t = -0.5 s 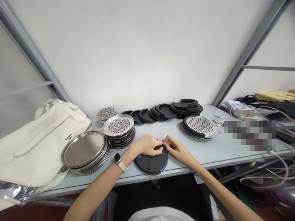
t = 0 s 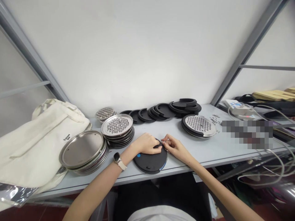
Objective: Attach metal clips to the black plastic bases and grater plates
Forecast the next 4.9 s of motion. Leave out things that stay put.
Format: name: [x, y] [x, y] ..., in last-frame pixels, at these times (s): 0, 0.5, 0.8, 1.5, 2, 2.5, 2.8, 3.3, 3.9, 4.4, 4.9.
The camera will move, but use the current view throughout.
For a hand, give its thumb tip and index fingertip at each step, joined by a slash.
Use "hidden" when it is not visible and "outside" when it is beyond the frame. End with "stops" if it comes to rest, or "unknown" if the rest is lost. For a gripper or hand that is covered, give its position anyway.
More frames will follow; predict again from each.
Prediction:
right hand: [163, 142]/[164, 144] [163, 141]/[163, 143] [163, 142]/[165, 146] [163, 142]/[167, 150] [163, 143]/[168, 151] [162, 143]/[168, 151] [163, 144]/[167, 152] [162, 144]/[164, 151] [162, 144]/[165, 152] [163, 145]/[167, 153] [164, 146]/[170, 152]

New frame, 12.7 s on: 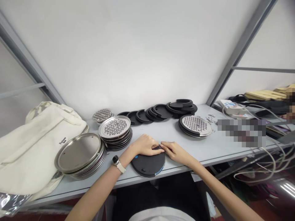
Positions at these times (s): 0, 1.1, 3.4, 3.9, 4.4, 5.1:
right hand: [161, 146]/[164, 153] [162, 145]/[166, 153] [164, 142]/[166, 148] [163, 143]/[167, 149] [164, 141]/[168, 148] [162, 142]/[165, 149]

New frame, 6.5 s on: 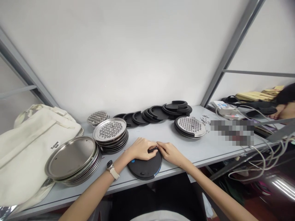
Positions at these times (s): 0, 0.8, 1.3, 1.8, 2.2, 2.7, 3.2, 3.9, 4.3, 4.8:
small metal clip: [157, 145] [157, 146] [157, 146] [157, 146] [157, 147] [158, 142] [160, 140] [156, 145] stops
right hand: [157, 146]/[156, 151] [157, 146]/[157, 151] [158, 146]/[159, 152] [158, 147]/[161, 153] [159, 148]/[163, 153] [160, 145]/[161, 147] [162, 142]/[161, 142] [157, 145]/[158, 150] [157, 145]/[160, 153] [157, 146]/[160, 154]

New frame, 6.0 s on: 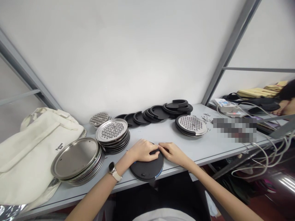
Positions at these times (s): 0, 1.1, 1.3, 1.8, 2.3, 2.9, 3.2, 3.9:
left hand: [158, 153]/[154, 153] [158, 149]/[157, 145] [158, 149]/[158, 142] [158, 149]/[157, 146] stops
right hand: [159, 147]/[162, 154] [159, 145]/[158, 149] [159, 145]/[158, 149] [159, 144]/[160, 152] [160, 145]/[161, 152] [161, 145]/[162, 153] [161, 146]/[161, 152] [161, 146]/[160, 151]

